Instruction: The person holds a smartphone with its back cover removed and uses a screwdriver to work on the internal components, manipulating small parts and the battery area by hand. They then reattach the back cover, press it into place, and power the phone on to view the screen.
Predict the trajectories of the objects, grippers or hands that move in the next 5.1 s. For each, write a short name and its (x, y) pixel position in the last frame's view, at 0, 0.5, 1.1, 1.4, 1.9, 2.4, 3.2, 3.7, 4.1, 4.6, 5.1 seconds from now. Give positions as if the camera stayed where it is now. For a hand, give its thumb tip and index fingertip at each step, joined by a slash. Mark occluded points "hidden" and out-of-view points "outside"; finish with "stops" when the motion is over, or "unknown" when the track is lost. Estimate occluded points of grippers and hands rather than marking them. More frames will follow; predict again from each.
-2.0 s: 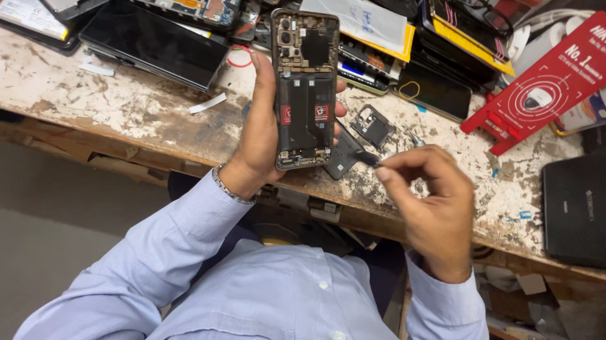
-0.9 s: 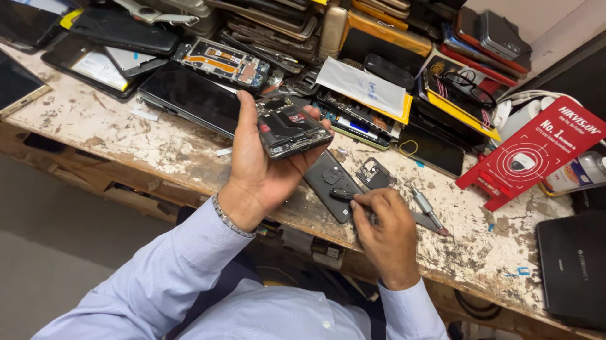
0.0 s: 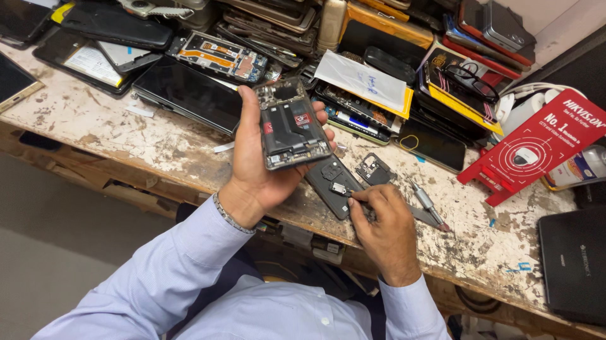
opened smartphone with exposed internals: (292, 125) (303, 133) (308, 138) (307, 140) (303, 149) (318, 203) (338, 294) (334, 288) (335, 287) (332, 293) (332, 295)
left hand: (235, 88)/(315, 102) (249, 105)/(342, 120) (260, 110)/(349, 123) (264, 110)/(345, 123) (256, 121)/(341, 129) (321, 207)/(347, 198) (341, 304)/(354, 306) (339, 292)/(349, 296) (341, 282)/(354, 295) (337, 279)/(344, 292) (336, 281)/(344, 296)
right hand: (352, 203)/(357, 199) (355, 205)/(352, 193) (338, 209)/(333, 195) (339, 208)/(340, 195) (335, 217)/(335, 200) (343, 319)/(347, 297) outside outside outside outside outside

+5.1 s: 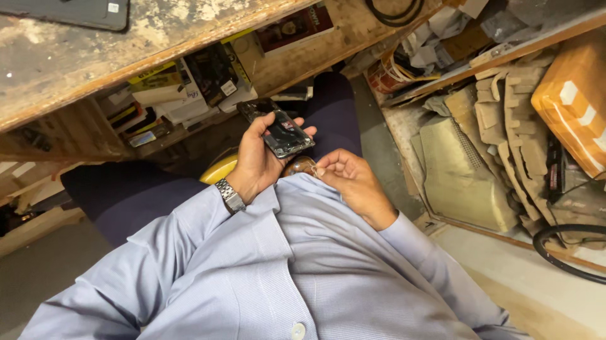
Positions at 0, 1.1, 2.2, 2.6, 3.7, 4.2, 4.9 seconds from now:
opened smartphone with exposed internals: (277, 128) (281, 136) (303, 122) outside outside outside outside
left hand: (270, 113)/(288, 118) (275, 122)/(304, 129) (318, 128)/(329, 128) outside outside outside outside
right hand: (321, 172)/(322, 165) (325, 169)/(335, 166) (338, 187)/(348, 185) (302, 116)/(298, 105) outside outside outside

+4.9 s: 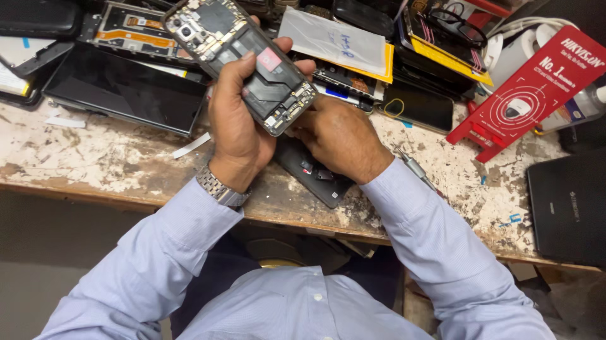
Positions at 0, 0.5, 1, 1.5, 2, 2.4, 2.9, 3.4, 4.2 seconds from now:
opened smartphone with exposed internals: (244, 59) (251, 64) (287, 88) (303, 107) (295, 118) (294, 119) (293, 111) (292, 105) (324, 167)
left hand: (246, 55)/(257, 17) (252, 61)/(262, 21) (281, 76)/(316, 51) (318, 115)/(302, 77) (297, 122)/(312, 82) (298, 120)/(303, 88) (311, 111)/(298, 87) (317, 111)/(276, 74) (249, 156)/(312, 161)
right hand: (299, 135)/(293, 126) (304, 159)/(300, 149) (337, 150)/(328, 129) (318, 188)/(329, 157) (319, 197)/(321, 166) (330, 186)/(331, 177) (340, 178)/(342, 159) (345, 169)/(350, 151) (402, 151)/(400, 133)

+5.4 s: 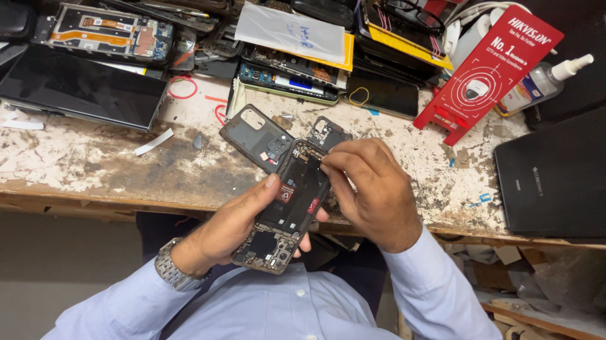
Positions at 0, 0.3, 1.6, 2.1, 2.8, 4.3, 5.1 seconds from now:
opened smartphone with exposed internals: (286, 205) (284, 202) (287, 201) (285, 200) (290, 203) (284, 212) (280, 223)
left hand: (270, 174)/(314, 187) (263, 168)/(314, 190) (264, 171)/(312, 192) (268, 172)/(310, 183) (275, 177)/(311, 178) (268, 175)/(312, 206) (269, 166)/(309, 185)
right hand: (328, 168)/(329, 158) (332, 170)/(331, 156) (323, 160)/(327, 151) (324, 161)/(328, 154) (328, 164)/(330, 157) (323, 178)/(327, 170) (303, 190)/(305, 175)

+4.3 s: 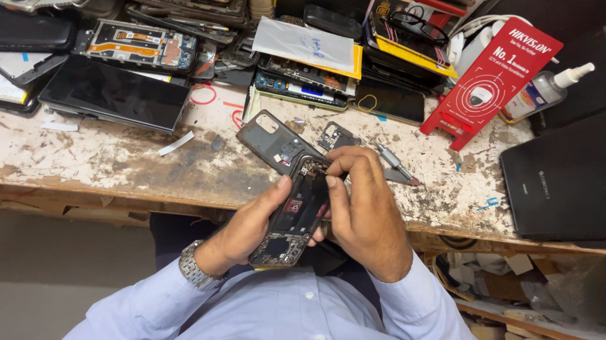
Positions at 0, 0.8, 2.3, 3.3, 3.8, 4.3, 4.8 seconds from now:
opened smartphone with exposed internals: (295, 212) (292, 222) (289, 220) (291, 227) stops
left hand: (280, 176)/(322, 208) (281, 168)/(319, 187) (274, 161)/(318, 201) (285, 170)/(326, 200) (286, 169)/(326, 201) (282, 164)/(321, 206) (285, 166)/(325, 204)
right hand: (333, 178)/(337, 170) (314, 190)/(316, 175) (321, 178)/(324, 174) (327, 192)/(331, 185) stops

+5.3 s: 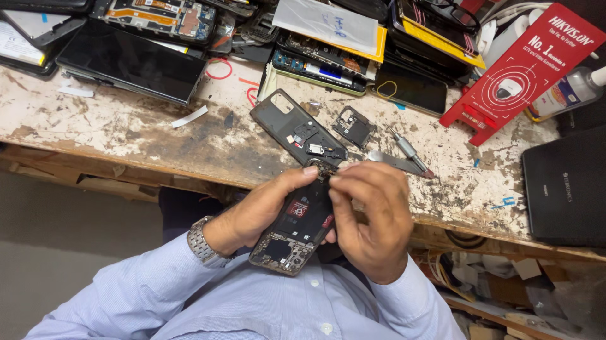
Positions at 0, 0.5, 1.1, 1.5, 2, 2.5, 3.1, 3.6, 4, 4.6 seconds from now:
opened smartphone with exposed internals: (296, 219) (298, 218) (301, 221) (302, 226) (302, 226) (302, 227) (303, 226) (303, 226) (298, 229) (296, 233)
left hand: (308, 166)/(333, 200) (297, 154)/(335, 196) (310, 178)/(337, 198) (315, 195)/(344, 199) (321, 202)/(343, 199) (320, 203)/(343, 200) (321, 201)/(347, 196) (320, 203)/(347, 195) (323, 214)/(343, 208) (319, 208)/(343, 207)
right hand: (331, 187)/(337, 179) (341, 182)/(346, 174) (338, 208)/(349, 197) (526, 270)/(388, 262) (521, 214)/(408, 234) (502, 217)/(407, 235) (501, 260)/(394, 258) (501, 251)/(399, 257) (483, 214)/(403, 237) (349, 202)/(349, 189)

